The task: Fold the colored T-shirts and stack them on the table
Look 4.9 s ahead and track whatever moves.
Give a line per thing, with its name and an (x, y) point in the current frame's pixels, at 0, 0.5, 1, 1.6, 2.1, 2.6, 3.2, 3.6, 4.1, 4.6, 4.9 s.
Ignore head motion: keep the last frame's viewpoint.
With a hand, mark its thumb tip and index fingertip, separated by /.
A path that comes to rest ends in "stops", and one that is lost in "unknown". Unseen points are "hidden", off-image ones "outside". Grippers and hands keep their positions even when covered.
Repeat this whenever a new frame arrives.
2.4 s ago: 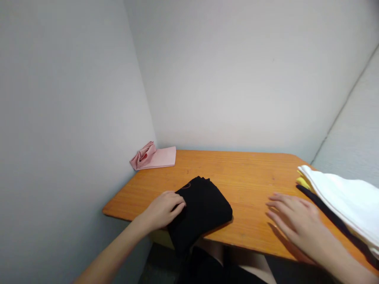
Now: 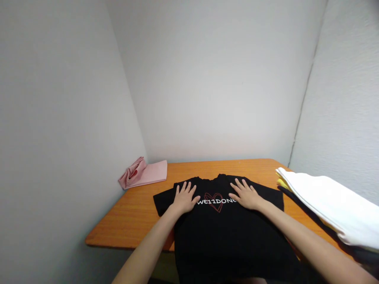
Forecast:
black T-shirt with heart logo: (222, 225) (222, 211) (221, 213) (220, 209) (226, 214) (215, 217) (211, 219) (208, 218) (211, 215) (207, 209) (209, 208)
left hand: (199, 195)/(196, 187) (202, 185)/(199, 179) (201, 187)/(199, 179) (294, 265)/(280, 230) unknown
right hand: (230, 193)/(231, 184) (230, 187)/(232, 178) (231, 187)/(233, 179) (244, 171)/(246, 171) (250, 176)/(254, 183) unknown

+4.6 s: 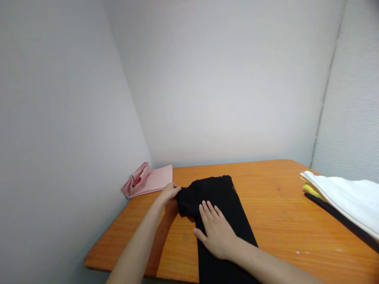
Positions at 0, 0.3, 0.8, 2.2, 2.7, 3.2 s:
black T-shirt with heart logo: (220, 221) (224, 222) (229, 226) (233, 251) (228, 231) (244, 235)
left hand: (182, 188)/(179, 193) (197, 177)/(194, 184) (209, 201)/(217, 195) outside/(227, 266) (213, 222)/(204, 217) (223, 208)/(216, 203)

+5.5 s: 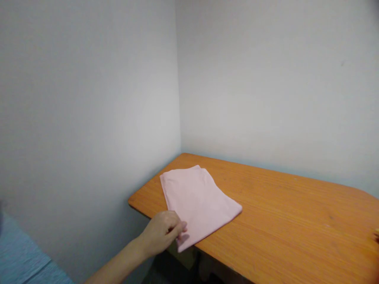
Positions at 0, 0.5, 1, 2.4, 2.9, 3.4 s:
pink T-shirt: (197, 203) (187, 209) (186, 224) hidden (244, 174) (242, 211)
left hand: (187, 222)/(182, 240) (217, 229)/(217, 212) (199, 213)/(196, 223) unknown

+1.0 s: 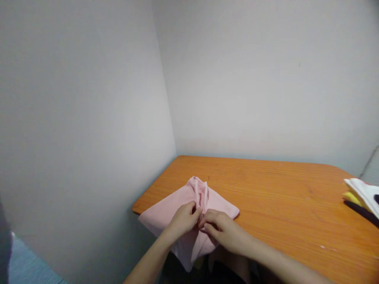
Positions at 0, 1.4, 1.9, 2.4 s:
pink T-shirt: (189, 217) hidden (235, 167) (238, 200)

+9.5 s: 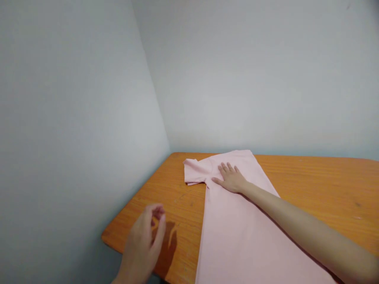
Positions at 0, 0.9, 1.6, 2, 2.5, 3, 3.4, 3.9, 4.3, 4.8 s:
pink T-shirt: (246, 221) (236, 214) (240, 212) (245, 213) (245, 216) (243, 219) (257, 237) (265, 247) (273, 269) outside
left hand: (164, 219)/(162, 212) (188, 163)/(184, 165) (201, 147)/(197, 154) (235, 178)/(229, 167) (215, 185)/(221, 184) (215, 187)/(218, 186) (212, 198)/(212, 187) outside outside unknown
right hand: (213, 178)/(219, 166) (215, 176)/(221, 165) (215, 175)/(218, 165) (247, 151)/(240, 156) (246, 163)/(241, 156) (215, 168)/(215, 161) (237, 176)/(233, 163) outside outside unknown

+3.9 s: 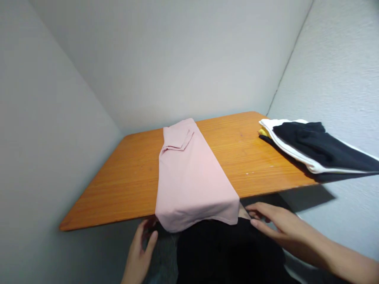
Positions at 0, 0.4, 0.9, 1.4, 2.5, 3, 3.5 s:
pink T-shirt: (191, 175) (193, 184) (196, 188) (199, 195) (196, 173) (203, 175) (278, 167)
left hand: (154, 236)/(151, 228) (181, 232)/(180, 226) unknown
right hand: (258, 217)/(252, 213) (235, 227)/(227, 219) unknown

